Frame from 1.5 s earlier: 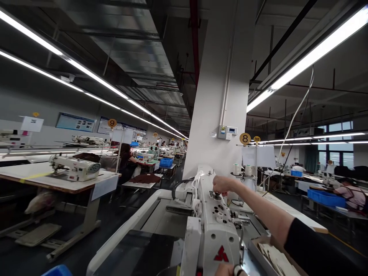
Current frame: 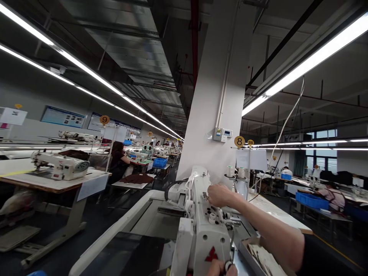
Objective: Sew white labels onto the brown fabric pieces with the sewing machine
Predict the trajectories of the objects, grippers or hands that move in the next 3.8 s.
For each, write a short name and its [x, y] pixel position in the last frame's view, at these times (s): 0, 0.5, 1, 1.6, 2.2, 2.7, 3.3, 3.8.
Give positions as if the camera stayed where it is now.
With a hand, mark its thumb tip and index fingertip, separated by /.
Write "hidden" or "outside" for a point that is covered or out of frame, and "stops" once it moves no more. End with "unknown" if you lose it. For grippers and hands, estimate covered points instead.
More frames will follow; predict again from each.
small dark thread snips: hidden hidden hidden [229, 250] [230, 249] [228, 229] [234, 235] [233, 245]
right hand: [208, 203]/[210, 199] [205, 197]/[208, 195] [210, 197]/[213, 197] [210, 196]/[213, 197] [211, 201]/[215, 202] [204, 192]/[207, 191] [251, 221]/[254, 221] unknown

